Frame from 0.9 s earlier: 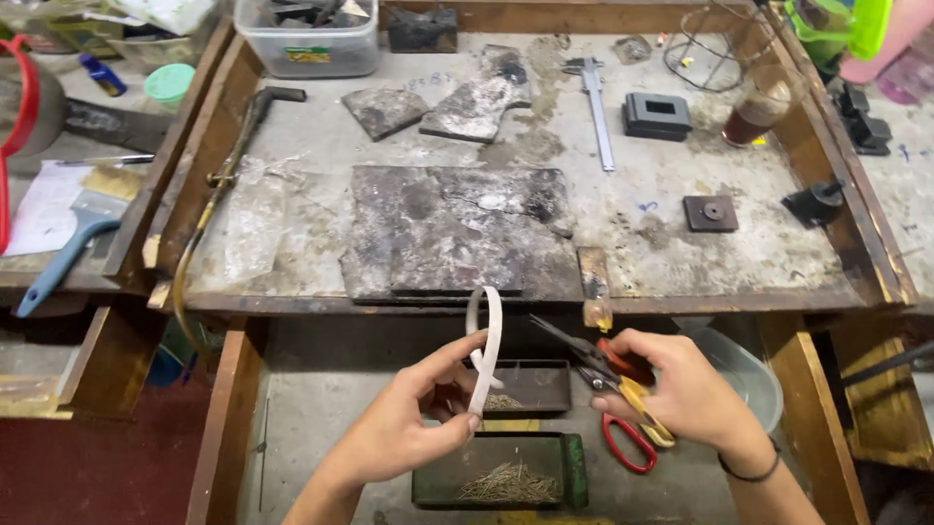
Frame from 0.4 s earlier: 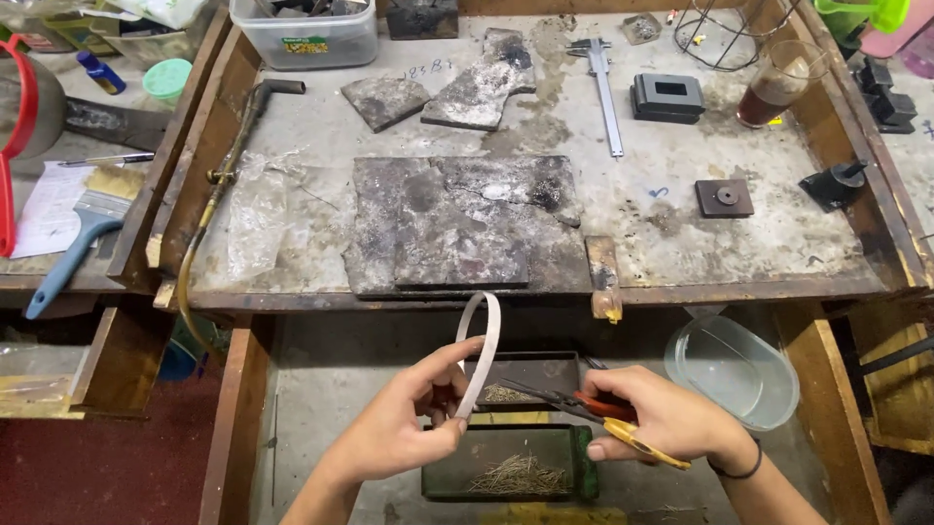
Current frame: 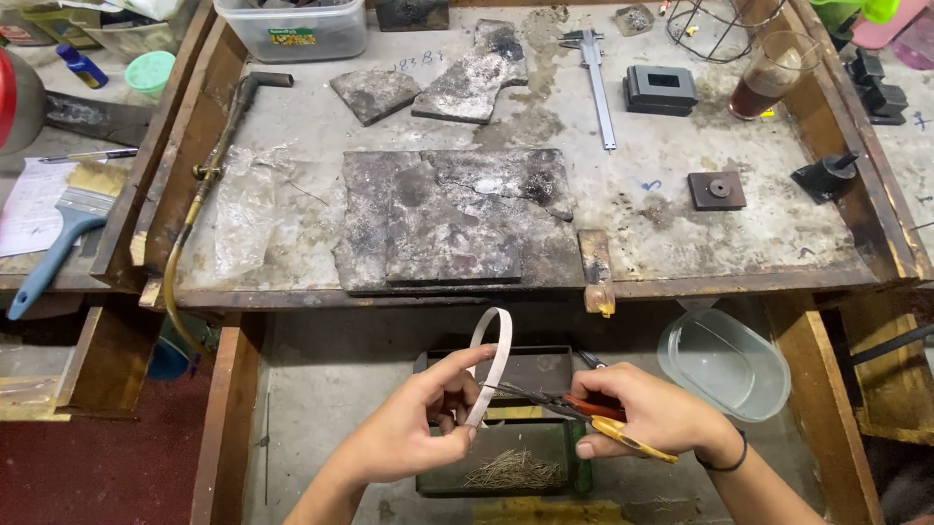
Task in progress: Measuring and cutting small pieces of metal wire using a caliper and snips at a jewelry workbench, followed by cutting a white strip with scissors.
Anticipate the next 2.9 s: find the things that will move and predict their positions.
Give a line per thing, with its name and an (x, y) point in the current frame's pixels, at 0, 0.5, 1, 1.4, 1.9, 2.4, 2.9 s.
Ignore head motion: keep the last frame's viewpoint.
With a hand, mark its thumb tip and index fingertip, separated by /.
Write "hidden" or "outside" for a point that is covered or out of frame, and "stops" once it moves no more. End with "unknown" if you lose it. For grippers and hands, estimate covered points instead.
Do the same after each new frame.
curved white strip: (501, 359) (509, 362) (513, 368) (408, 316) (456, 347) (493, 368) (464, 354)
scissors with orange and yellow handles: (575, 410) (571, 412) (571, 412) (579, 399) (565, 385) (570, 388) (568, 396)
left hand: (470, 432)/(502, 352) (478, 436)/(510, 354) (483, 440)/(513, 357) (434, 363)/(390, 286) (476, 378)/(426, 312) (505, 402)/(496, 361) (484, 397)/(466, 340)
right hand: (570, 453)/(599, 418) (567, 455)/(596, 420) (566, 455)/(594, 419) (562, 435)/(587, 405) (520, 418)/(527, 393) (525, 416)/(543, 410) (527, 425)/(534, 425)

